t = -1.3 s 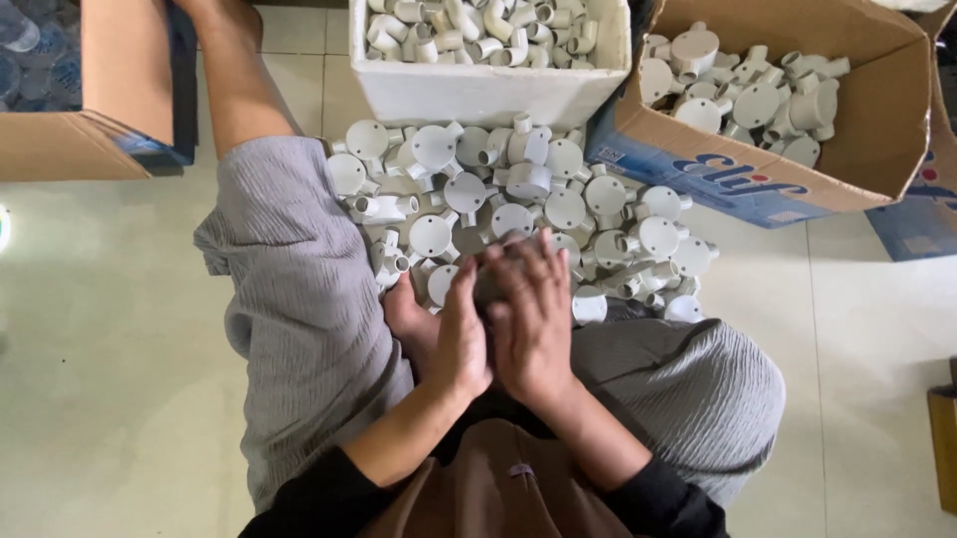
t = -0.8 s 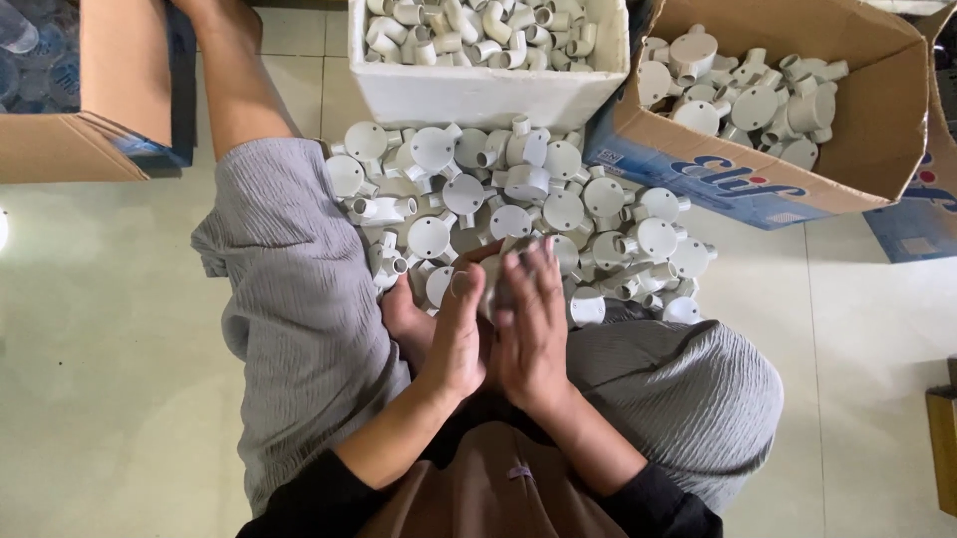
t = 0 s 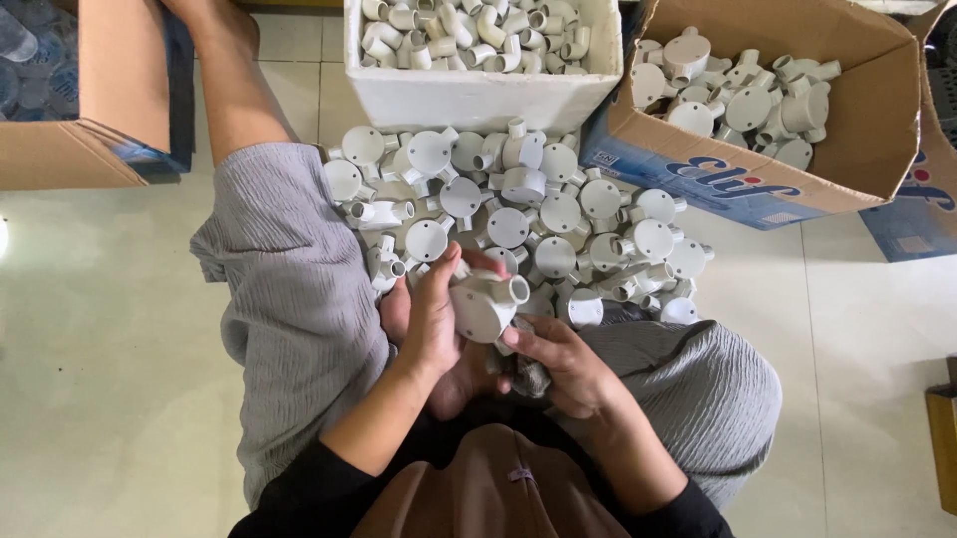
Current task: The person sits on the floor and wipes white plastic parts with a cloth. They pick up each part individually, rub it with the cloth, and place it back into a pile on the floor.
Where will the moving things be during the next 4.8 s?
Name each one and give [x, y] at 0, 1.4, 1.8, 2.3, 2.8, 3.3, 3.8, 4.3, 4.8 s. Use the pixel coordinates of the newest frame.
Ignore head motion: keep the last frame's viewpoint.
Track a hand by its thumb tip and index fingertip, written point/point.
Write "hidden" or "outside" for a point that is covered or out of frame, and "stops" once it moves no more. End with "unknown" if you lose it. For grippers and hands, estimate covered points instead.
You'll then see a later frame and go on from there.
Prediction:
grey wiping cloth: [526, 366] [516, 298] [507, 316] [515, 277] [552, 317] [535, 328] [534, 304] [533, 323] [526, 310]
white round plastic junction box: [484, 306] [483, 309] [480, 286] [491, 299] [507, 329] [500, 302] [498, 293] [489, 288] [481, 290]
left hand: [453, 244]/[488, 256] [491, 293]/[482, 266] [472, 296]/[455, 265] [522, 311]/[504, 283] [512, 348]/[518, 304] [498, 327]/[497, 279] [505, 313]/[492, 267] [474, 290]/[478, 279] [498, 307]/[481, 274]
right hand: [498, 323]/[485, 333] [529, 297]/[523, 247] [496, 318]/[506, 274] [506, 303]/[501, 266] [531, 286]/[522, 285] [510, 321]/[518, 306] [544, 270]/[521, 259] [505, 319]/[530, 300] [500, 310]/[516, 283]

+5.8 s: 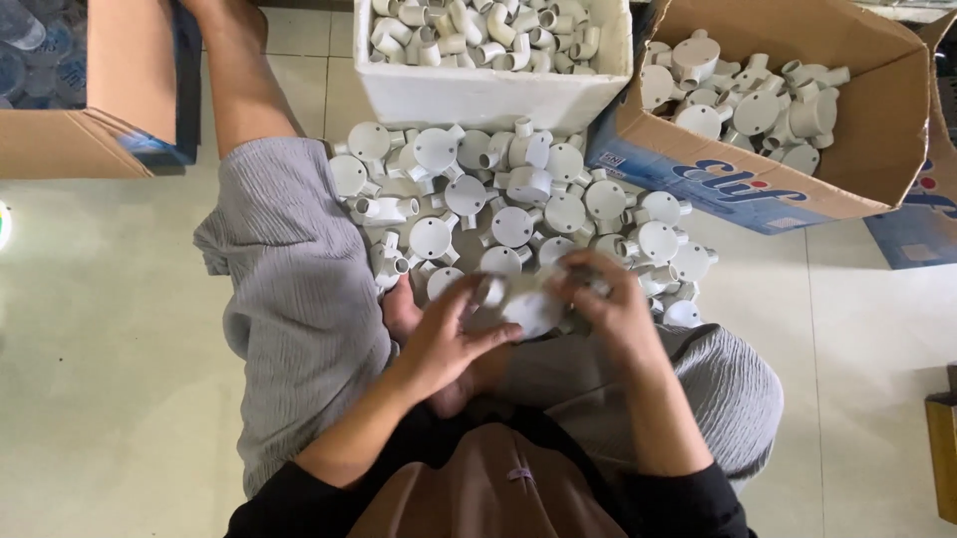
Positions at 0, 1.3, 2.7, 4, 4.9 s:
grey wiping cloth: [580, 284] [479, 277] [498, 272] [522, 282] [497, 266]
white round plastic junction box: [523, 309] [732, 60] stops
white round plastic junction box: [389, 260] [462, 289] [471, 281] [505, 302] [483, 286]
left hand: [524, 331]/[498, 287] [477, 242]/[486, 238] [471, 254]/[490, 243] [494, 268]/[506, 245] [485, 271]/[514, 251]
right hand: [549, 288]/[558, 263] [471, 313]/[473, 262] [483, 319]/[481, 275] [523, 285]/[524, 279] [495, 305]/[486, 263]

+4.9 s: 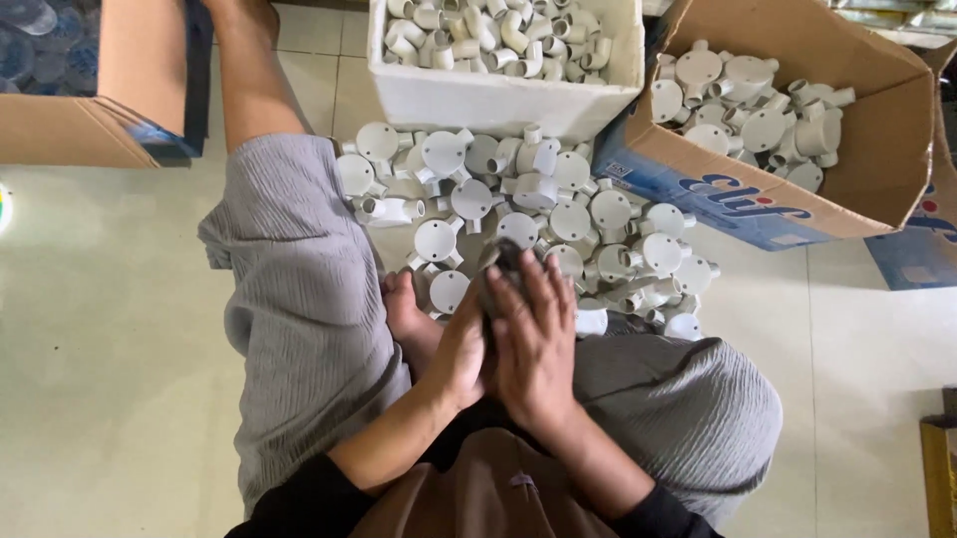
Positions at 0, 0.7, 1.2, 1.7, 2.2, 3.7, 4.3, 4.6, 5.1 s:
grey wiping cloth: [505, 272] [521, 298] [503, 297] [515, 316] [522, 371] [573, 332] [604, 285] [539, 278] [543, 291]
white round plastic junction box: [490, 291] [484, 276] [482, 276] [487, 295] [474, 275] [518, 339] [510, 298] [512, 324] [508, 325]
left hand: [493, 276]/[521, 257] [448, 249]/[479, 244] [452, 251]/[468, 245] [470, 253]/[482, 271] [440, 235]/[463, 248] [515, 299]/[517, 307] [510, 326]/[499, 281] [506, 344]/[516, 301] [512, 346]/[520, 304]
right hand: [502, 311]/[494, 269] [526, 321]/[514, 300] [502, 337]/[496, 302] [518, 308]/[517, 277] [530, 324]/[514, 350] [554, 316]/[539, 282] [623, 284]/[612, 253] [548, 293]/[532, 276] [542, 284]/[536, 286]

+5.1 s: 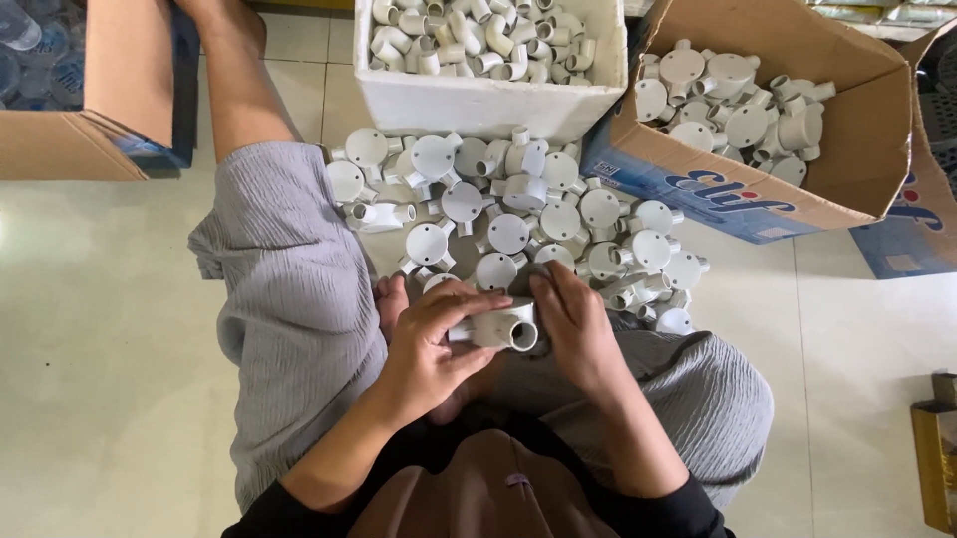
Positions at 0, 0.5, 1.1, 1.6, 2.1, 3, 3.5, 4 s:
grey wiping cloth: [535, 291] [551, 297] [472, 313] [483, 325] [674, 226] [480, 271] [507, 294] [554, 275]
white round plastic junction box: [501, 324] [496, 305] [483, 265] [446, 248] [695, 143] [651, 100] stops
left hand: [505, 345]/[511, 303] [502, 322]/[491, 287] [466, 270]/[506, 271] [464, 246]/[487, 259] [497, 302]/[503, 303] [484, 279]/[468, 278] [511, 291]/[502, 272] [454, 258]/[419, 223]
right hand: [535, 284]/[529, 286] [566, 269]/[543, 273] [476, 340]/[470, 303] [497, 328]/[486, 302] [726, 180]/[670, 180] [527, 276]/[521, 250] [510, 289]/[507, 272] [552, 261]/[549, 254]

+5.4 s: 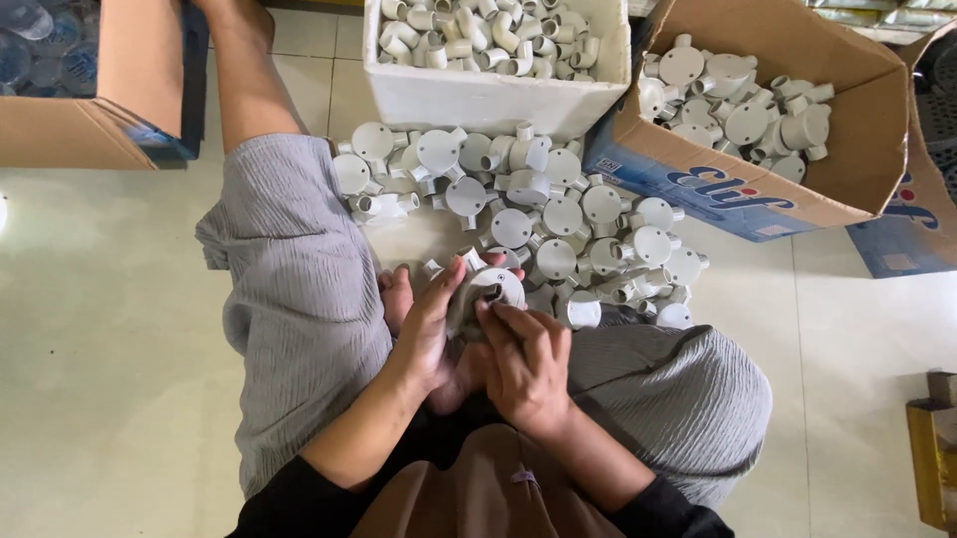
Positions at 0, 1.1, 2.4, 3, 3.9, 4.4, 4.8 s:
grey wiping cloth: [476, 311] [502, 299] [515, 302] [563, 354] [521, 257] [520, 275] [518, 276]
white round plastic junction box: [490, 294] [488, 298] [496, 306] [517, 299] [504, 302] [499, 292] [500, 302]
left hand: [490, 246]/[510, 253] [455, 263]/[512, 270] [536, 338]/[522, 308] [521, 337]/[507, 281] [486, 269]/[518, 249] [474, 264]/[468, 243] [451, 273]/[506, 261]
right hand: [484, 334]/[486, 303] [495, 323]/[505, 279] [525, 306]/[510, 290] [570, 294]/[546, 290] [515, 309]/[517, 263] [516, 322]/[513, 279] [505, 315]/[507, 283]

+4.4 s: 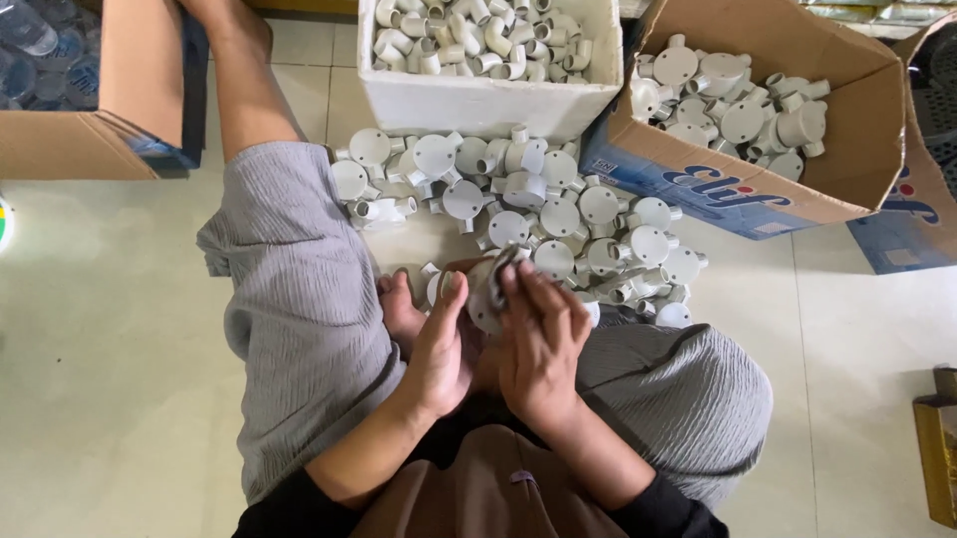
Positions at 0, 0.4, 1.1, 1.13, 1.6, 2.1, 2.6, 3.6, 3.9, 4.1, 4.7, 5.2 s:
grey wiping cloth: [508, 276] [506, 278] [516, 291] [517, 294] [518, 328] [550, 366] [480, 302] [528, 280] [505, 279] [502, 284] [533, 302] [549, 286]
white round plastic junction box: [489, 294] [491, 305] [475, 299] [475, 297] [472, 298] [429, 264] [466, 275] [487, 308] [476, 305] [479, 301] [478, 304] [462, 294]
left hand: [462, 267]/[458, 247] [441, 277]/[496, 263] [497, 310]/[477, 283] [498, 307]/[475, 280] [514, 309]/[487, 279] [468, 287]/[443, 254] [461, 260]/[467, 260] [487, 329]/[487, 273] [488, 314]/[483, 275] [488, 317]/[481, 272] [499, 320]/[458, 272] [457, 274]/[471, 255]
right hand: [506, 323]/[501, 281] [495, 317]/[495, 285] [535, 299]/[519, 274] [527, 303]/[513, 276] [518, 304]/[500, 285] [546, 312]/[520, 342] [494, 338]/[482, 309] [529, 301]/[526, 276] [516, 312]/[508, 275] [510, 319]/[502, 293] [538, 312]/[534, 269] [551, 307]/[550, 289]

